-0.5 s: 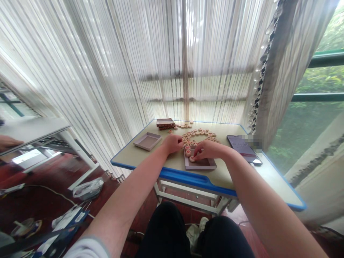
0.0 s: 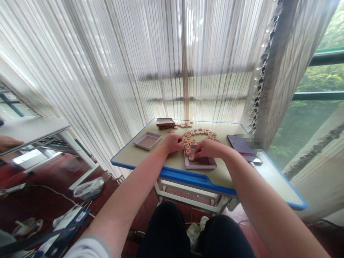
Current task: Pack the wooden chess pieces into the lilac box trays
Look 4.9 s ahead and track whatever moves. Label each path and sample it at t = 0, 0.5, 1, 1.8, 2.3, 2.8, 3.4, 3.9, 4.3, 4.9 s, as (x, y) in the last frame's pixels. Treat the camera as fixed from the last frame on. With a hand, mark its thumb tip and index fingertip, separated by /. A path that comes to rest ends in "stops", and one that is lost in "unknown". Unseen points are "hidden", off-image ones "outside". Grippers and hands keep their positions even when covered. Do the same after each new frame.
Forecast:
left hand: (182, 142)/(181, 145) (182, 142)/(181, 145) (178, 134)/(178, 141) (178, 139)/(181, 139) (175, 133)/(178, 134) (174, 132)/(177, 135) (169, 127)/(173, 131) (168, 127)/(171, 133) (169, 128)/(171, 134) (176, 132)/(175, 138)
right hand: (193, 158)/(195, 157) (192, 158)/(193, 158) (198, 146)/(196, 145) (210, 138)/(209, 135) (217, 140)/(215, 135) (211, 134)/(210, 132) (204, 134)/(202, 133) (191, 132)/(188, 132) (188, 134)/(188, 134) (196, 144)/(195, 141)

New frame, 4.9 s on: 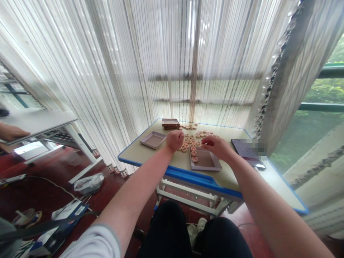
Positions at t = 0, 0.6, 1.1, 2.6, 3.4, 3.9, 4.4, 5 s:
round wooden chess piece: hidden hidden hidden hidden hidden (184, 137) (194, 136) (198, 139)
left hand: (183, 133)/(182, 139) (190, 140)/(187, 144) (189, 140)/(187, 143) (177, 135)/(179, 133) (185, 138)/(184, 138) (185, 139)/(185, 136) (195, 137)/(196, 135) (198, 138)/(199, 136)
right hand: (203, 145)/(201, 143) (203, 157)/(200, 156) (202, 159)/(200, 157) (206, 152)/(202, 152) (207, 146)/(204, 145) (207, 145)/(204, 144) (201, 143)/(199, 134) (200, 141)/(199, 140)

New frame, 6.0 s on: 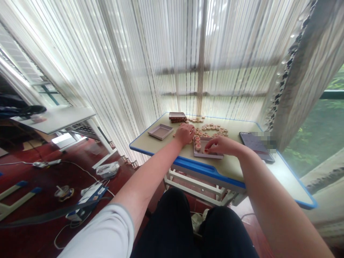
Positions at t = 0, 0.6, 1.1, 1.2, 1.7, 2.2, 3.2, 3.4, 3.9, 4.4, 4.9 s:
round wooden chess piece: (206, 150) (202, 152) (199, 152) stops
left hand: (195, 130)/(194, 129) (195, 130)/(194, 130) (195, 130)/(194, 131) (195, 130)/(194, 131) (190, 131)/(191, 131) (186, 127)/(190, 126) (192, 134)/(191, 134) (189, 132)/(193, 132) (183, 129)/(187, 124) (181, 132)/(184, 128) (186, 131)/(186, 131)
right hand: (208, 150)/(206, 150) (206, 153)/(203, 152) (203, 152)/(203, 151) (203, 152)/(203, 151) (214, 136)/(214, 134) (225, 137)/(223, 133) (230, 137)/(227, 134) (230, 137)/(228, 133) (221, 135)/(219, 134) (221, 137)/(220, 137) (219, 135)/(216, 135)

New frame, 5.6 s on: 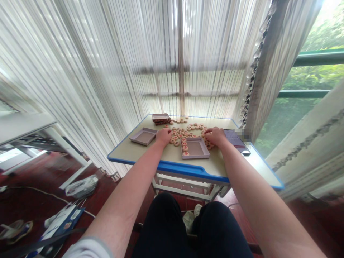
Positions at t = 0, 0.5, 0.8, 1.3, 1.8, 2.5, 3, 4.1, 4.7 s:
left hand: (172, 133)/(172, 132) (170, 131)/(171, 130) (168, 130)/(170, 129) (177, 137)/(175, 137) unknown
right hand: (205, 135)/(205, 135) (206, 138)/(206, 138) (206, 138)/(207, 137) (204, 135)/(204, 134) (196, 135)/(194, 136) (199, 138)/(194, 138) (197, 137)/(193, 135) (192, 146)/(194, 146) (192, 151)/(188, 149)

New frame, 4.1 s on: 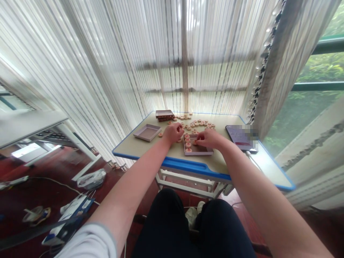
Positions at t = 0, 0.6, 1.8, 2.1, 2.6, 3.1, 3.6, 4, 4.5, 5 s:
round wooden chess piece: hidden hidden hidden hidden (201, 129) (193, 135) (192, 140) stops
left hand: (182, 130)/(182, 129) (179, 131)/(179, 127) (178, 131)/(179, 127) (177, 130)/(176, 129) (175, 130)/(174, 129) (175, 131)/(174, 130) stops
right hand: (195, 142)/(198, 142) (194, 148)/(191, 146) (204, 127)/(200, 125) (201, 126)/(198, 124) (203, 129)/(201, 128) (192, 137)/(193, 136) (194, 141)/(193, 140) stops

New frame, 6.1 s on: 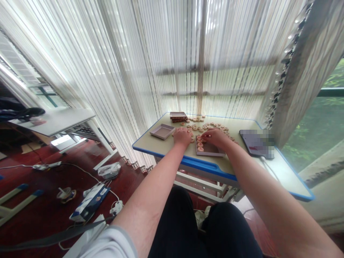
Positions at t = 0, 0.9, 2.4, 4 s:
left hand: (188, 133)/(187, 133) (188, 132)/(187, 132) (188, 133)/(188, 132) (180, 132)/(184, 128)
right hand: (204, 137)/(202, 137) (203, 137)/(200, 137) (216, 129)/(213, 126) (214, 125)/(213, 125)

